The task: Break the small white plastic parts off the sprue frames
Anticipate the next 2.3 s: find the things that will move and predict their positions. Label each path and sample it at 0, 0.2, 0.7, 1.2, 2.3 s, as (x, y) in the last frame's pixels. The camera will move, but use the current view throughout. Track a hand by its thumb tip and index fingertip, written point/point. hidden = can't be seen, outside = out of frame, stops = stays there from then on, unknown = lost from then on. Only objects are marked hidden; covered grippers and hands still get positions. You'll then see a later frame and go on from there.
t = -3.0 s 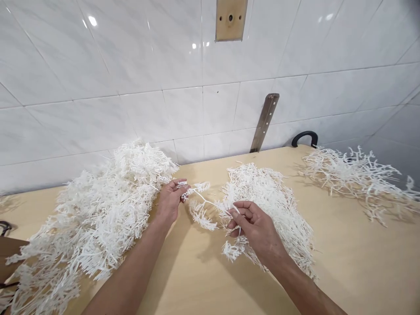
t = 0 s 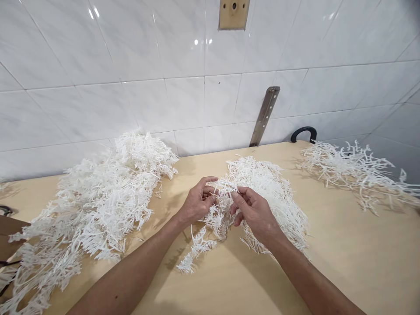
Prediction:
white plastic branched sprue with leafy parts: (211, 219) (207, 214) (200, 204) (207, 202) (208, 196)
left hand: (217, 199)/(218, 181) (208, 190)/(205, 177) (196, 184)/(197, 183) (202, 185)/(194, 198) (220, 204)/(213, 208)
right hand: (232, 193)/(233, 191) (232, 194)/(232, 193) (212, 220)/(208, 215) (218, 210)/(217, 214) (222, 202)/(221, 200)

